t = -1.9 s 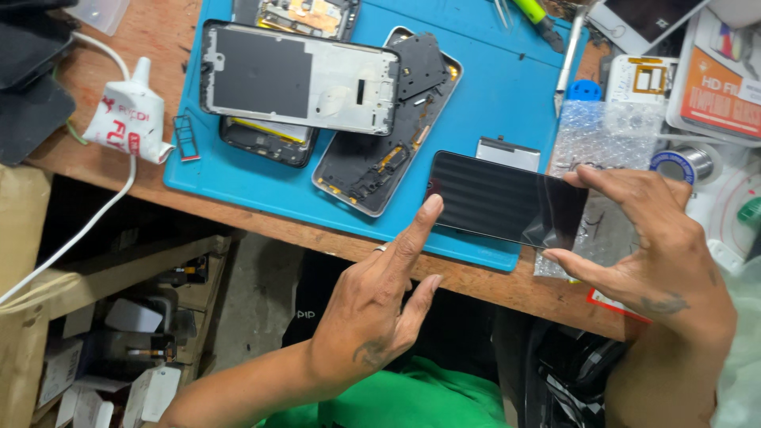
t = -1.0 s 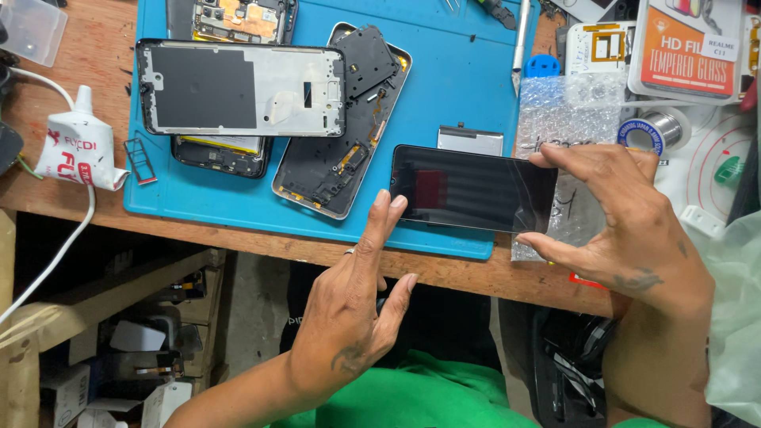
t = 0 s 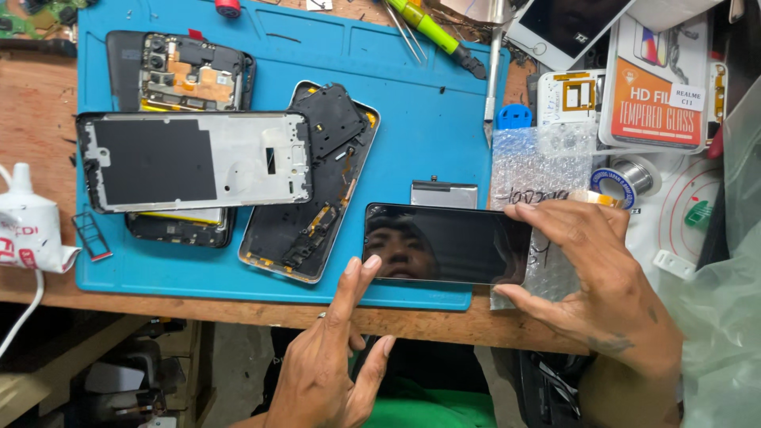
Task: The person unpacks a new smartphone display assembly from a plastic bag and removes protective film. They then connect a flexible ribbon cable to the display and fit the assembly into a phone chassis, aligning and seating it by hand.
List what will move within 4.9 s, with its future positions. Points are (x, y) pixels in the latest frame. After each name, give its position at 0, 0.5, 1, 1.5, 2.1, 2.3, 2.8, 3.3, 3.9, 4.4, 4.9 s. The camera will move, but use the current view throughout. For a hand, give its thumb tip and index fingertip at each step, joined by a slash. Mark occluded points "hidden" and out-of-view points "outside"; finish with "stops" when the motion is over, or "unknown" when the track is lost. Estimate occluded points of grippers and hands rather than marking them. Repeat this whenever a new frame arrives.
left hand: (387, 342)/(343, 260) (388, 340)/(343, 260) (387, 341)/(342, 259) (386, 342)/(340, 260) (387, 341)/(341, 258) (384, 340)/(339, 256) (385, 340)/(337, 255) (385, 338)/(336, 253) (380, 334)/(333, 259) (390, 339)/(334, 257) (396, 335)/(317, 244)
right hand: (502, 291)/(524, 206) (500, 288)/(522, 206) (499, 285)/(520, 210) (500, 286)/(517, 211) (501, 287)/(521, 209) (499, 287)/(519, 210) (500, 286)/(521, 210) (557, 273)/(591, 203) (613, 224)/(633, 213) (524, 279)/(553, 205) (496, 287)/(509, 207)

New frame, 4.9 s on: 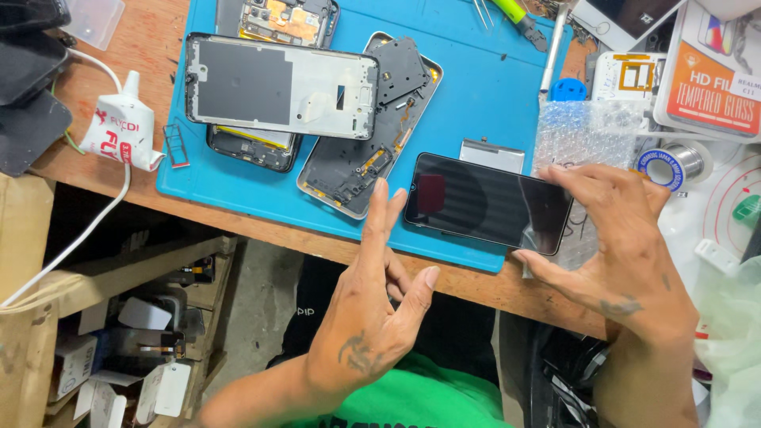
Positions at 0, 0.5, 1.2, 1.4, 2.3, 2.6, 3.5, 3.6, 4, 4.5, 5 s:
smartphone display assembly with orange ribbon cable: (489, 204) (491, 209) (498, 222) (497, 221) (498, 228) (499, 229) (491, 234) (490, 231) (484, 193) (480, 200) (480, 211)
left hand: (429, 276)/(368, 184) (411, 256)/(373, 183) (417, 206)/(419, 192) (417, 198)/(417, 188) (420, 188)/(416, 199) (419, 187)/(417, 200) (454, 213)/(463, 201) (454, 214)/(460, 209) (444, 205)/(449, 191) (440, 226)/(445, 223) (446, 236)/(441, 236)
right hand: (526, 256)/(552, 173) (528, 257)/(581, 162) (526, 265)/(606, 167) (526, 262)/(604, 173) (519, 273)/(604, 188) (521, 273)/(606, 189) (525, 274)/(620, 172) (532, 274)/(627, 167) (603, 235)/(666, 146) (602, 224)/(605, 179) (596, 215)/(603, 194)

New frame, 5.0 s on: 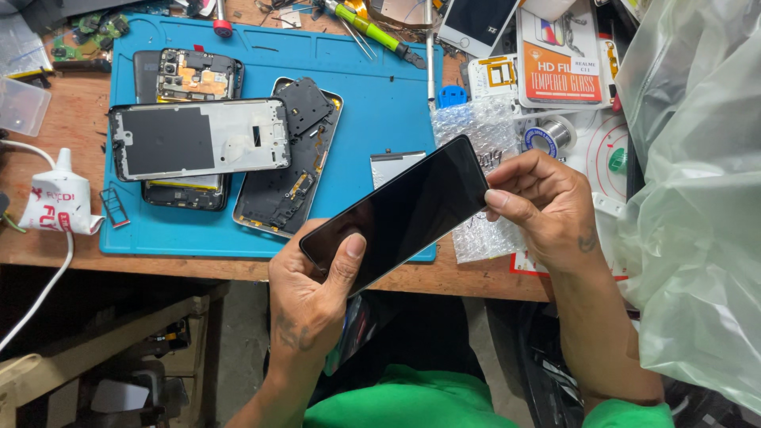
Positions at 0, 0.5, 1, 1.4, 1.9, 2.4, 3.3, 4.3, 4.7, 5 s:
smartphone display assembly with orange ribbon cable: (395, 214) (378, 250) (589, 202) (458, 207) (395, 222) (430, 281) (481, 232) (448, 183) (418, 205) (431, 225)
red protective film: hidden hidden (494, 283) (439, 298) (384, 299) (403, 355) hidden hidden hidden hidden
left hand: (360, 237)/(363, 242) (358, 248)/(363, 225) (268, 301)/(281, 243) (415, 265)/(418, 230) (359, 259)/(376, 260) (400, 293)/(425, 278) (387, 264)/(382, 236) (379, 217)/(376, 204) (383, 228)/(386, 213) (394, 231)/(393, 212)
right hand: (493, 197)/(494, 179) (410, 272)/(427, 199) (584, 322)/(511, 188) (530, 243)/(443, 214) (453, 263)/(432, 230) (453, 352)/(371, 250) (412, 257)/(533, 212) (414, 239)/(469, 151) (420, 266)/(433, 167) (454, 269)/(431, 184)

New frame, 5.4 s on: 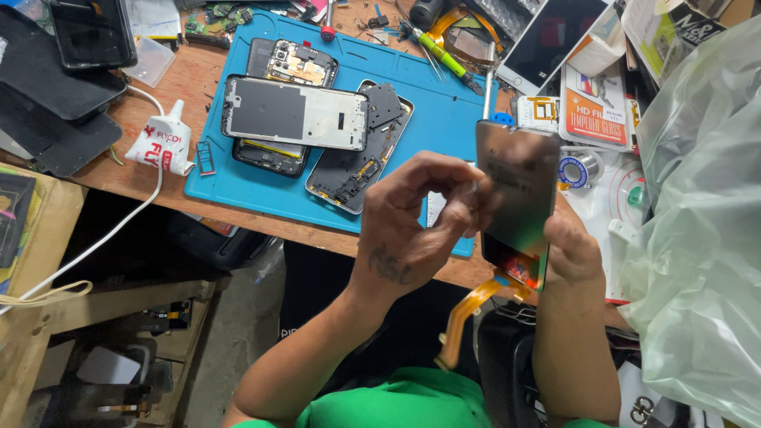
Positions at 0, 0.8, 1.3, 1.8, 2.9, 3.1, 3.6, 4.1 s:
smartphone display assembly with orange ribbon cable: (516, 202) (486, 174) (457, 171) (462, 172) (443, 153) (432, 148) (416, 132) (486, 180)
red protective film: (511, 262) (467, 241) (441, 237) (441, 238) (442, 219) (442, 217) (499, 289) (466, 392)
left hand: (467, 207)/(472, 182) (452, 201)/(457, 209) (435, 194)/(447, 191) (437, 198)/(450, 192) (434, 190)/(438, 180) (429, 183)/(432, 174) (419, 172)/(421, 162) (465, 192)/(471, 177)
right hand: (561, 225)/(490, 182) (539, 168)/(466, 155) (476, 222)/(474, 184) (474, 224)/(474, 188) (459, 223)/(465, 208) (455, 233)/(458, 220) (516, 283)/(526, 272) (490, 323)/(498, 304)

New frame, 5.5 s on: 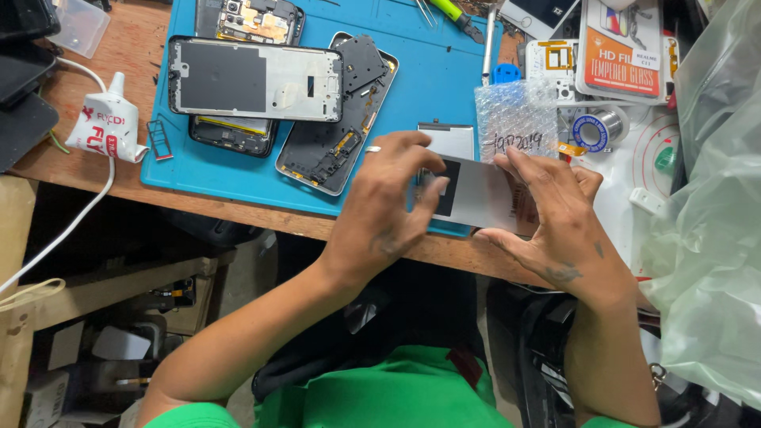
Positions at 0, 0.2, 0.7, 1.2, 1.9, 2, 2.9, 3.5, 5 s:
left hand: (443, 187)/(435, 168) (417, 174)/(408, 158) (417, 187)/(409, 174) (417, 187)/(406, 174) (419, 182)/(406, 169) stops
right hand: (483, 239)/(511, 147) (484, 242)/(517, 155) (441, 197)/(436, 166) (423, 183)/(411, 150) (431, 191)/(435, 166) (431, 190)/(436, 165) (429, 188)/(433, 166) (427, 188)/(433, 169) (430, 188)/(432, 172)

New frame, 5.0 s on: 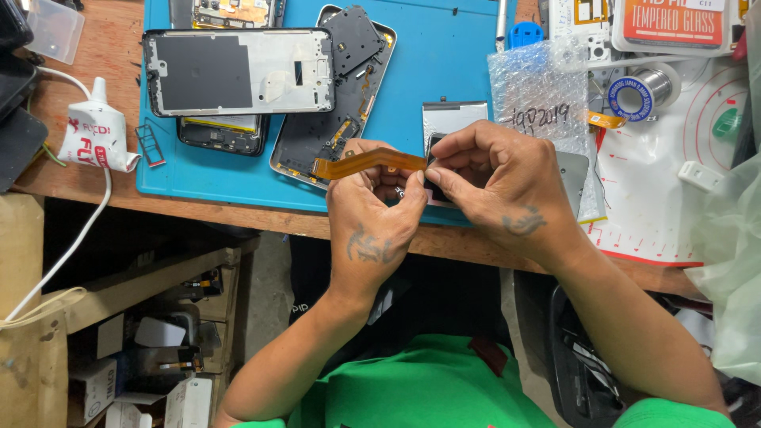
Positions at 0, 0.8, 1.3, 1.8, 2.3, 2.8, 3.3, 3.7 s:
smartphone display assembly with orange ribbon cable: (507, 178) (507, 179) (506, 178) (506, 178) (501, 187) (499, 205) stops
left hand: (424, 169)/(405, 157) (419, 171)/(403, 156) (417, 169)/(411, 161) (411, 180)/(429, 142) (401, 173)/(405, 144) (411, 200)/(455, 191) (423, 206)/(461, 213) (426, 209)/(460, 219)
right hand: (434, 175)/(436, 155) (436, 172)/(443, 150) (449, 319)/(442, 305) (497, 231)/(506, 143) (498, 232)/(498, 134) (489, 240)/(495, 190) (489, 241)/(497, 209) (495, 242)/(500, 208)

